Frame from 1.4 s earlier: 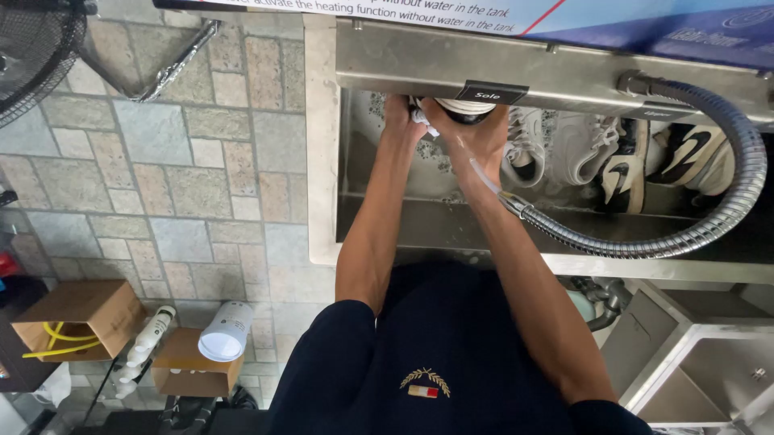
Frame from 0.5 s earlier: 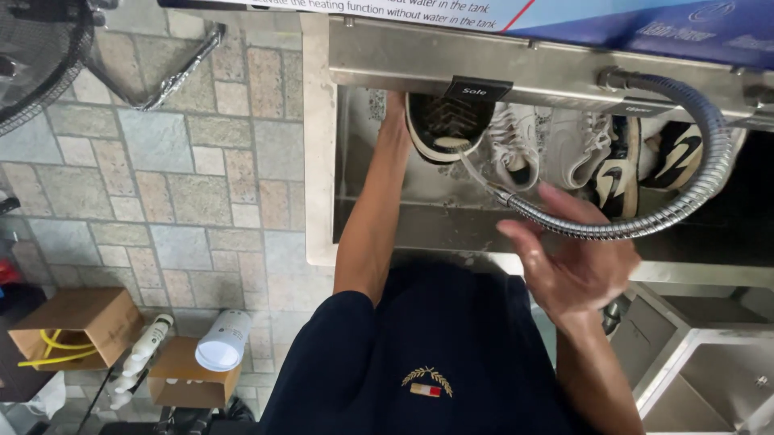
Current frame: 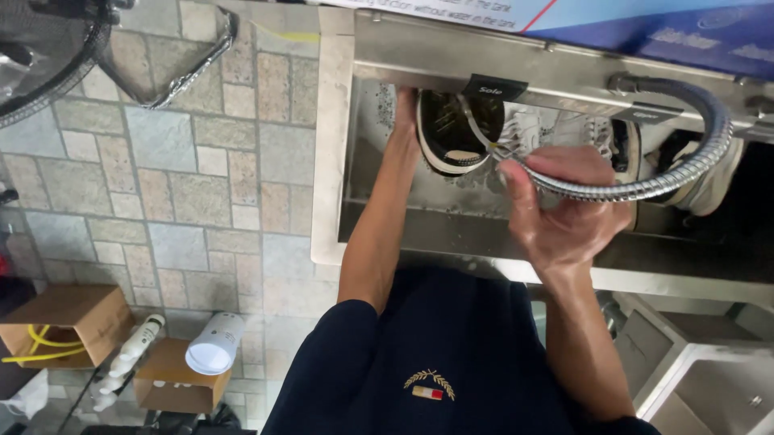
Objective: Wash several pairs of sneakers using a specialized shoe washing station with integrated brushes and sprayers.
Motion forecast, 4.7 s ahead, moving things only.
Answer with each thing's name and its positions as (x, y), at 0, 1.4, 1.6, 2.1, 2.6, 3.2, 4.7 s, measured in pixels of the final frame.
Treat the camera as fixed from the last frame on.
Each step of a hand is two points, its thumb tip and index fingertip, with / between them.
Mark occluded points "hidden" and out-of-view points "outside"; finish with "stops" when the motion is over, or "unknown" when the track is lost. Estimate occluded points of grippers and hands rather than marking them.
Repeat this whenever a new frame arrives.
black and white star sneaker: (460, 127) (468, 116) (458, 113) (459, 113) (466, 113) (478, 104) (467, 127)
flexible metal sprayer hose: (671, 180) (725, 159) stops
left hand: (408, 70)/(436, 67) (414, 72)/(430, 70) (409, 71)/(429, 67) (408, 76)/(425, 72) (410, 65)/(434, 62) (431, 51)/(453, 50) (422, 76)/(440, 73)
right hand: (502, 163)/(540, 157) (456, 108)/(463, 83) (467, 102)/(470, 85) (474, 94)/(473, 83) (459, 116)/(468, 85) (475, 152)/(509, 95) (471, 123)/(473, 104)

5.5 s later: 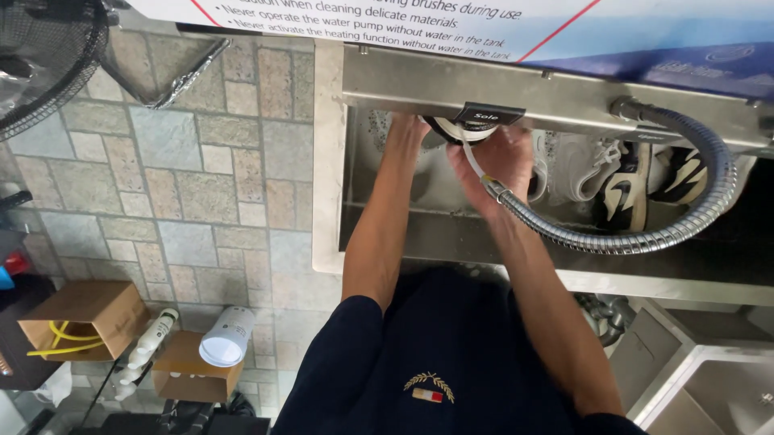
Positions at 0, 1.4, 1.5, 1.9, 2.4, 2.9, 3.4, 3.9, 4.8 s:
black and white star sneaker: (462, 129) (468, 128) (466, 130) (453, 133) (468, 136) (481, 146) (475, 175) (481, 185) (472, 171)
left hand: (404, 68)/(424, 61) (399, 65)/(422, 57) (402, 65)/(424, 57) (404, 73)/(424, 67) (406, 72)/(432, 65) (430, 80)/(455, 80) (431, 101)/(470, 104) (435, 117)/(461, 101) (413, 104)/(436, 102)
right hand: (500, 129)/(477, 109) (488, 116)/(478, 109) (487, 120)/(479, 117) (474, 142)/(465, 139) (471, 173)/(472, 148) (488, 205)/(476, 187) (471, 251)/(467, 232) (477, 283)/(476, 269) (484, 221)/(479, 204)

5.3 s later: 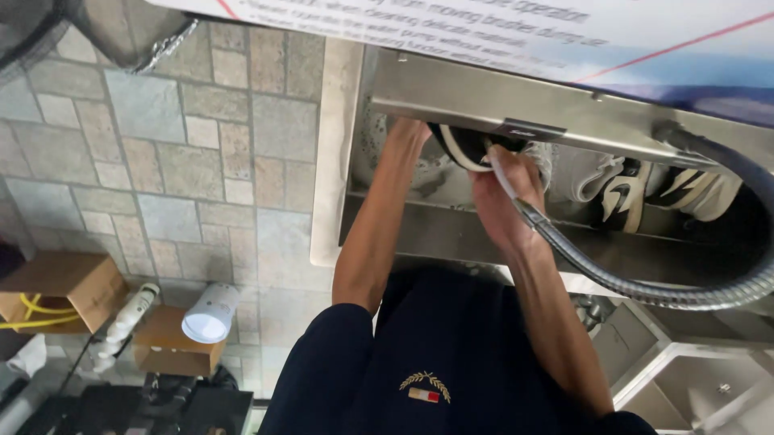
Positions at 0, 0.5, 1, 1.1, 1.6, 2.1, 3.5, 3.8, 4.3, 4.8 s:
black and white star sneaker: (474, 143) (479, 130) (479, 114) (478, 114) (490, 122) (511, 144) (513, 149) (500, 151) (493, 132) (520, 128)
left hand: (419, 77)/(427, 70) (426, 67)/(440, 61) (417, 72)/(436, 70) (411, 67)/(434, 61) (414, 44)/(446, 33) (450, 66)/(481, 61) (454, 65)/(478, 69) (424, 74)/(441, 74) (419, 65)/(436, 60) (450, 43)/(483, 40)
right hand: (501, 151)/(481, 153) (514, 126)/(496, 107) (519, 105)/(494, 90) (520, 102)/(499, 89) (520, 156)/(509, 134) (532, 206)/(520, 196) (531, 224)/(521, 200) (540, 194)/(539, 220) (529, 152)/(509, 149) (546, 198)/(534, 183)

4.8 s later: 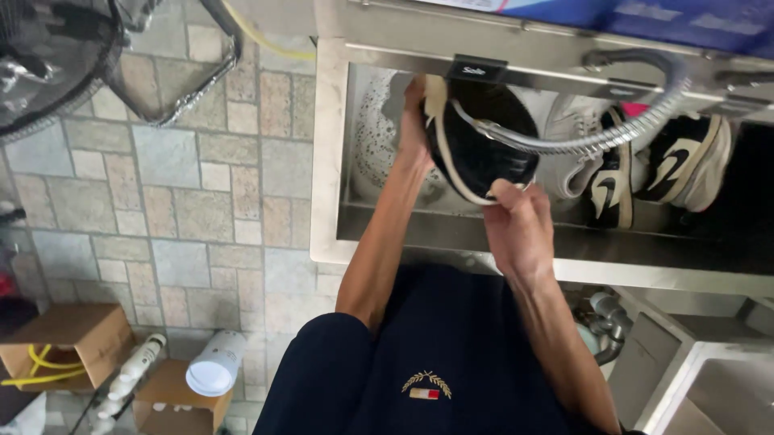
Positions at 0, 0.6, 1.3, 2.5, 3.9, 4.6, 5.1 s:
black and white star sneaker: (480, 135) (506, 191) (540, 201) (518, 195) (495, 176) (469, 166) (494, 176)
left hand: (415, 79)/(444, 74) (411, 134)/(447, 125) (448, 212)/(448, 124) (463, 251)/(431, 111) (396, 176)/(432, 170) (381, 184)/(405, 176) (441, 230)/(390, 140)
right hand: (503, 183)/(490, 171) (566, 272)/(552, 230) (618, 241)/(612, 194) (632, 204)/(573, 171) (620, 159)/(556, 134) (516, 169)/(519, 128) (606, 183)/(574, 141)

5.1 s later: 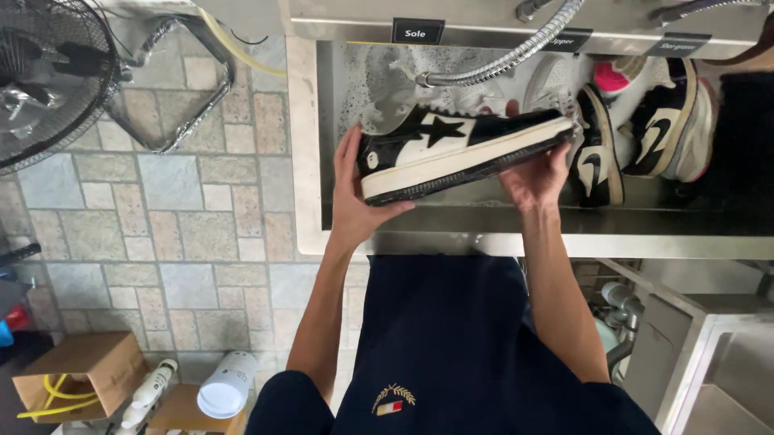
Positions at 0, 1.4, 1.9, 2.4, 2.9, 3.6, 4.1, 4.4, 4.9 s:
black and white star sneaker: (462, 152) (467, 158) (464, 146) (454, 148) (447, 169) (460, 150) (469, 156) stops
flexible metal sprayer hose: (535, 43) (535, 43) (535, 43) (535, 43) (535, 43) (542, 51) (547, 23) stops
left hand: (416, 208)/(360, 127) (420, 89)/(457, 92) (417, 79)/(449, 79) (410, 97)/(440, 106) (412, 112)/(436, 118) (419, 87)/(451, 92) (422, 91)/(455, 100) (421, 87)/(463, 93) (420, 84)/(458, 85)
right hand: (569, 148)/(537, 114) (460, 229)/(495, 210) (454, 205)/(492, 178) (449, 176)/(488, 143) (431, 163)/(482, 98) (478, 135)/(463, 126) (429, 225)/(485, 160) (445, 214)/(475, 194) (449, 222)/(480, 192)

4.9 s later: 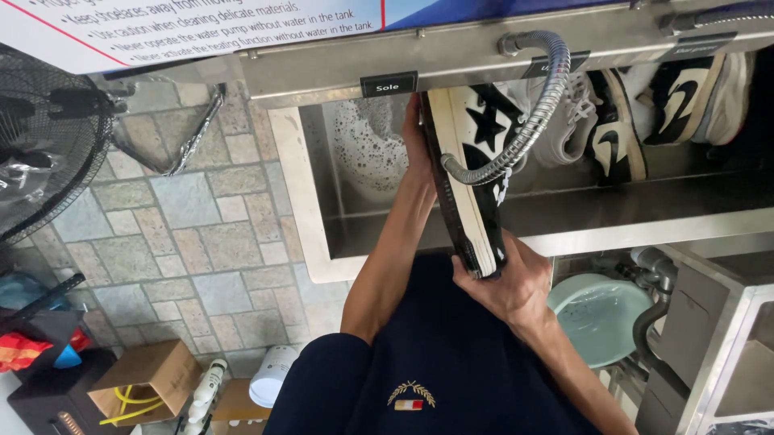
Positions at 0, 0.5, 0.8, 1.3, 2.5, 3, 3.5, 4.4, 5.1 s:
black and white star sneaker: (474, 172) (460, 165) (457, 164) (458, 151) (433, 135) (453, 140) (467, 153) (478, 166) (473, 168)
left hand: (413, 95)/(454, 90) (404, 102)/(440, 107) (413, 109)/(441, 110) (414, 109)/(442, 106) (453, 173)/(416, 108) (464, 169)/(421, 113) (465, 167)/(427, 122) (460, 151)/(449, 127) (394, 127)/(434, 109)
right hand: (458, 256)/(486, 224) (447, 216)/(481, 205) (440, 202)/(474, 169) (434, 162)/(476, 145) (427, 122)/(448, 113) (434, 172)/(476, 105) (487, 194)/(495, 173) (499, 211)/(504, 201) (496, 194)/(498, 183)

